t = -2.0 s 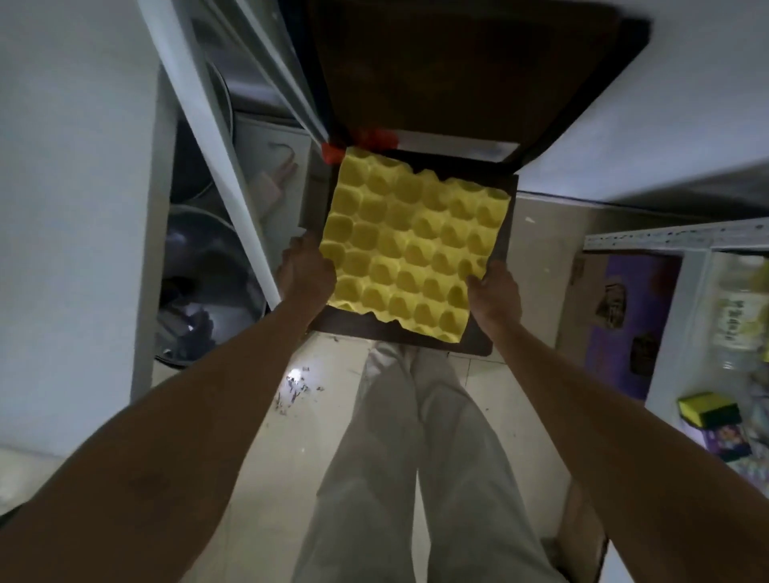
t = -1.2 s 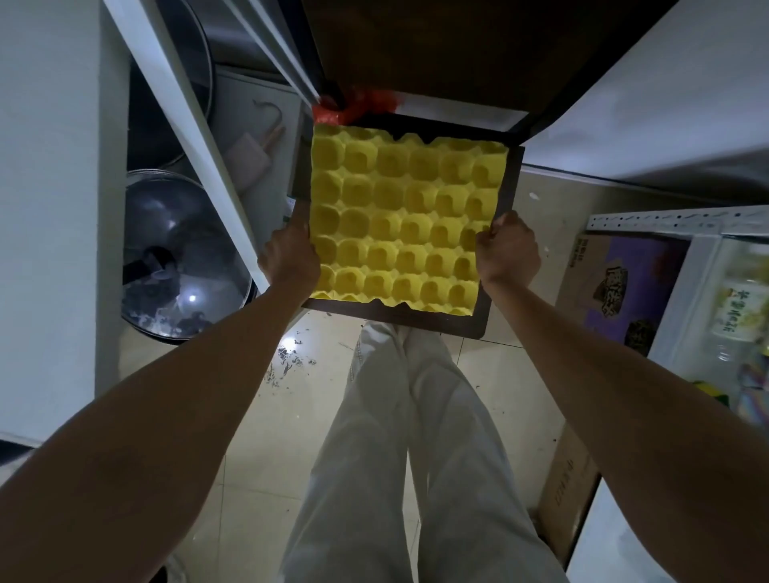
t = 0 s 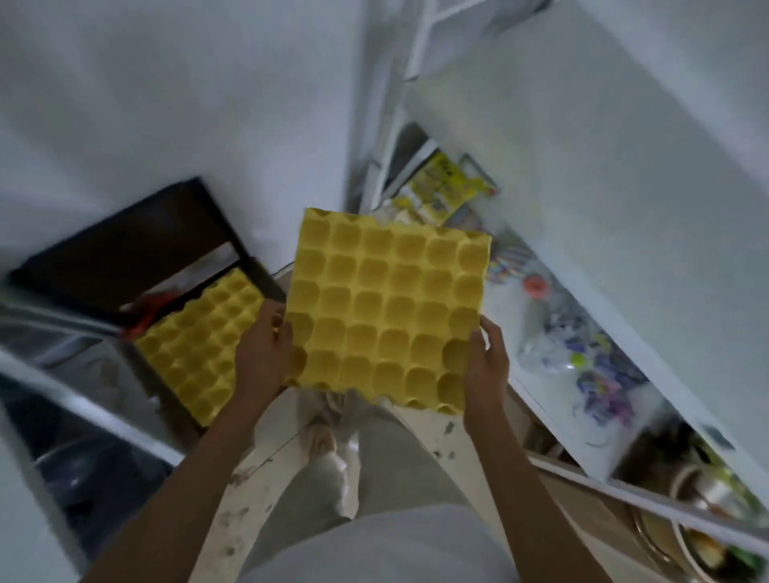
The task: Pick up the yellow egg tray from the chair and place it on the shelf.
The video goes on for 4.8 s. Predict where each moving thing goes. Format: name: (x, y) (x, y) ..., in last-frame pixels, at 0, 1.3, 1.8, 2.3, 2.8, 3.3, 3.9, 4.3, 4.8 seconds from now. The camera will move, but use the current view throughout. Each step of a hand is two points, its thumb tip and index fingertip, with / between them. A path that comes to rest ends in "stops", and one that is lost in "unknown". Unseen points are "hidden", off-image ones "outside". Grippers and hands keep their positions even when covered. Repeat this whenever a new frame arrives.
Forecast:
yellow egg tray: (387, 308) (591, 311) (559, 220) (548, 147) (543, 105) (539, 104) (507, 108) stops
left hand: (285, 320)/(287, 310) (532, 247)/(542, 246) (505, 126)/(511, 128) (526, 61)/(521, 53) (511, 39)/(505, 30) (497, 55)/(498, 17) (662, 249)/(689, 236) (693, 490)/(718, 482) outside
right hand: (476, 328)/(470, 314) (745, 385)/(750, 356) (676, 254)/(673, 242) (634, 173)/(630, 168) (615, 125)/(618, 126) (602, 126)/(612, 131) (656, 315)/(672, 326) (686, 546)/(682, 554) outside

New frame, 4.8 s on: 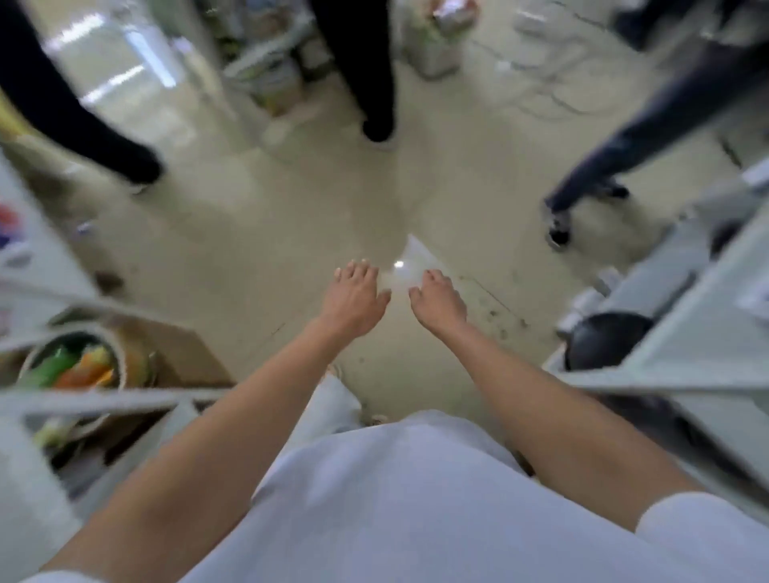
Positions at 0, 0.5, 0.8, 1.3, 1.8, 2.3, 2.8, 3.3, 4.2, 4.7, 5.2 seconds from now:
yellow egg tray: (577, 528) (577, 528) (577, 528) (577, 528) (547, 505) (543, 502) (554, 506) (552, 517) (376, 479) (328, 472) (324, 511)
left hand: (387, 288)/(371, 267) (524, 384)/(534, 370) (500, 452)/(515, 446) (546, 462)/(557, 462) (608, 466)/(613, 461) (610, 466)/(609, 465) (620, 466)/(618, 462) (631, 487)/(631, 482) (489, 434)/(487, 452) (402, 416)/(399, 419) (423, 545)/(410, 534)
right hand: (417, 286)/(426, 278) (542, 407)/(549, 412) (501, 516)/(505, 530) (513, 548)/(508, 553) (546, 561)/(546, 571) (542, 570)/(542, 571) (547, 578)/(547, 580) outside (309, 390)/(285, 401) (196, 384)/(206, 369) (191, 452)/(200, 425)

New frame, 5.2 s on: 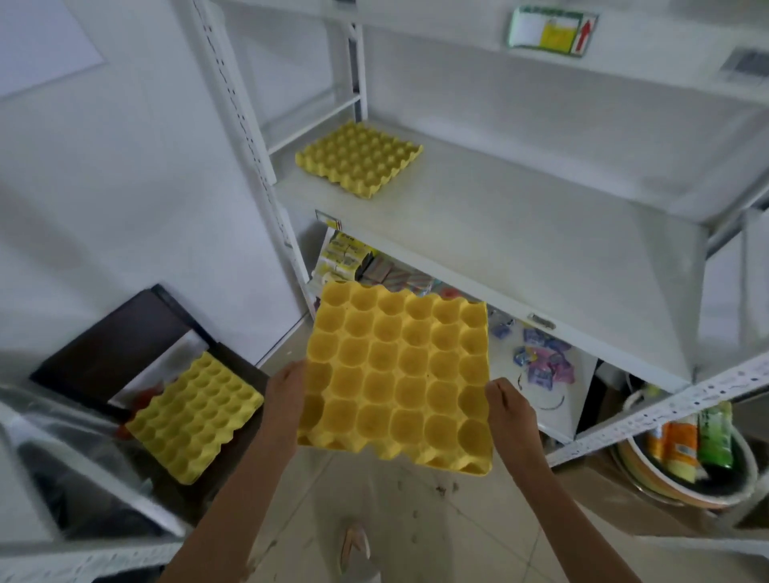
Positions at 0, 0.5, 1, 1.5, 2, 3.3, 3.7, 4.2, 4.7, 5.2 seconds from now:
yellow egg tray: (398, 374) (393, 258) (425, 198) (420, 192) (438, 178) (454, 156) (451, 155) (451, 154) (408, 162) (408, 162)
left hand: (304, 362)/(314, 367) (334, 256)/(334, 256) (376, 200)/(377, 196) (364, 165)/(367, 152) (362, 173)/(362, 175) (365, 173)/(363, 176) (366, 175)/(368, 168) (364, 164)/(363, 153) (250, 259)/(237, 249) (232, 468)/(199, 466)
right hand: (492, 387)/(495, 408) (462, 311)/(456, 309) (487, 246)/(486, 248) (412, 222)/(429, 210) (429, 194)/(443, 189) (444, 163)/(457, 158) (441, 161)/(457, 156) (442, 156)/(460, 148) (294, 218)/(284, 203) (281, 375)/(278, 364)

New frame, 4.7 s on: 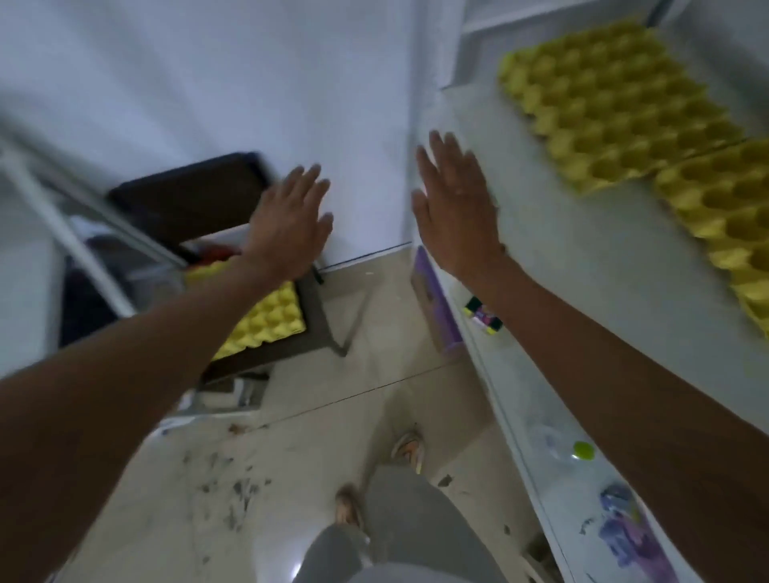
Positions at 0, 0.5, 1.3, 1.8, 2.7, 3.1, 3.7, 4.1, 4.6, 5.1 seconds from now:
yellow egg tray: (255, 313) (255, 313) (255, 313) (238, 295) (242, 297) (235, 290) (295, 290) (359, 378) (302, 524) (243, 571)
left hand: (328, 216)/(323, 186) (153, 498)/(135, 455) (158, 437)/(160, 413) (192, 335)/(186, 328) (176, 327)/(181, 328) (170, 327)/(172, 326) (215, 289)/(218, 288) (280, 299)/(276, 301) (217, 388)/(218, 392) (160, 407)/(158, 414)
right hand: (421, 189)/(424, 150) (285, 392)/(296, 365) (261, 357)/(268, 355) (284, 295)/(293, 289) (284, 295)/(292, 296) (275, 285)/(286, 293) (335, 313)/(330, 326) (383, 475)/(365, 474) outside outside

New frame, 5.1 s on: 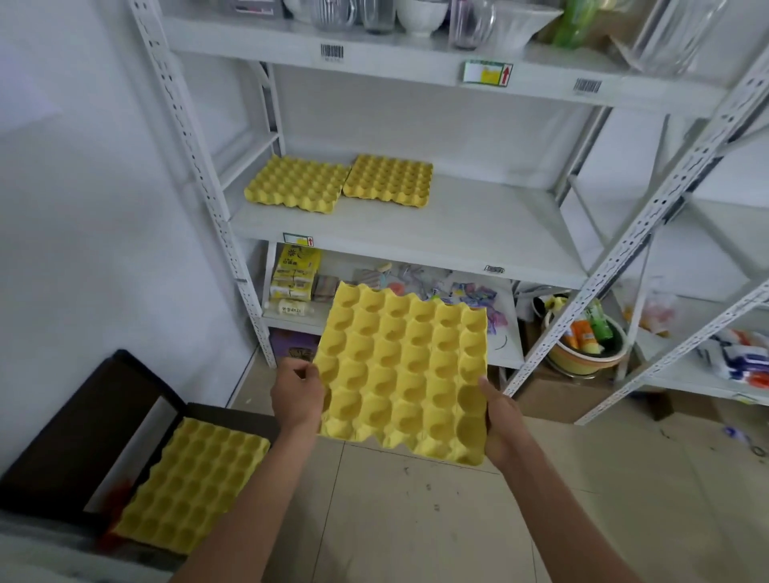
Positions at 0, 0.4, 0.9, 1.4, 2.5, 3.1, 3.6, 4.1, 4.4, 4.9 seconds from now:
yellow egg tray: (404, 370) (400, 324) (388, 270) (384, 250) (383, 252) (369, 238) stops
left hand: (308, 366)/(311, 367) (323, 314)/(327, 312) (327, 252)/(328, 250) (327, 223)/(327, 223) (334, 216)/(327, 218) (342, 318)/(312, 317) (370, 468)/(335, 479) (343, 524)/(308, 535) (267, 481)/(232, 494) (198, 510)/(187, 529)
right hand: (477, 379)/(460, 382) (467, 318)/(454, 321) (443, 253)/(439, 259) (424, 232)/(423, 237) (422, 223)/(434, 224) (374, 258)/(363, 238) (361, 404)/(336, 388) (333, 439)/(318, 424) (280, 419)/(266, 408) (246, 414)/(252, 417)

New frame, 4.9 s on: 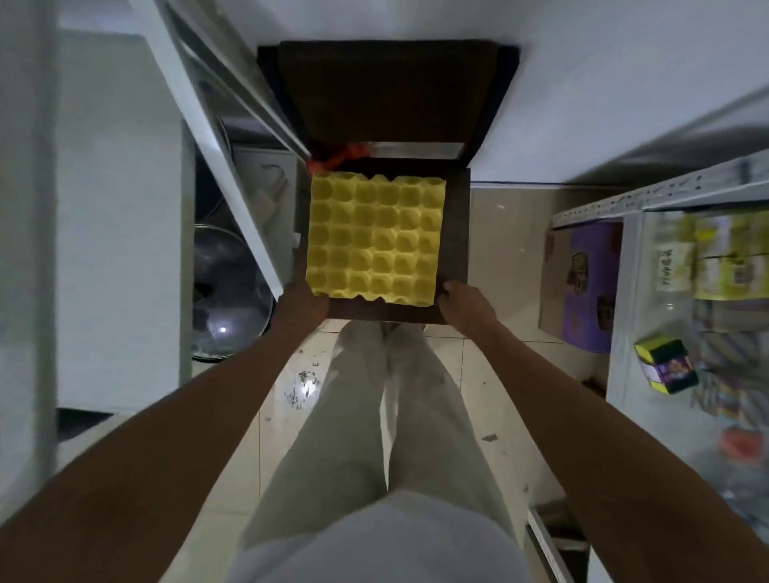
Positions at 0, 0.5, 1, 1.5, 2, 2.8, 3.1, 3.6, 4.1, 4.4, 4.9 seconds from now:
yellow egg tray: (375, 238) (378, 232) (380, 238) (380, 228) (395, 222) (520, 428) (533, 581) outside outside outside outside
left hand: (321, 294)/(308, 282) (309, 256)/(305, 250) (300, 258)/(307, 258) (306, 246)/(303, 242) (313, 246)/(313, 233) (453, 379)/(468, 376) (488, 537)/(501, 526) outside outside outside outside
right hand: (446, 296)/(445, 299) (437, 259)/(435, 263) (453, 259)/(447, 255) (452, 254)/(452, 249) (459, 263)/(463, 254) (525, 524)/(540, 536) outside outside outside outside outside

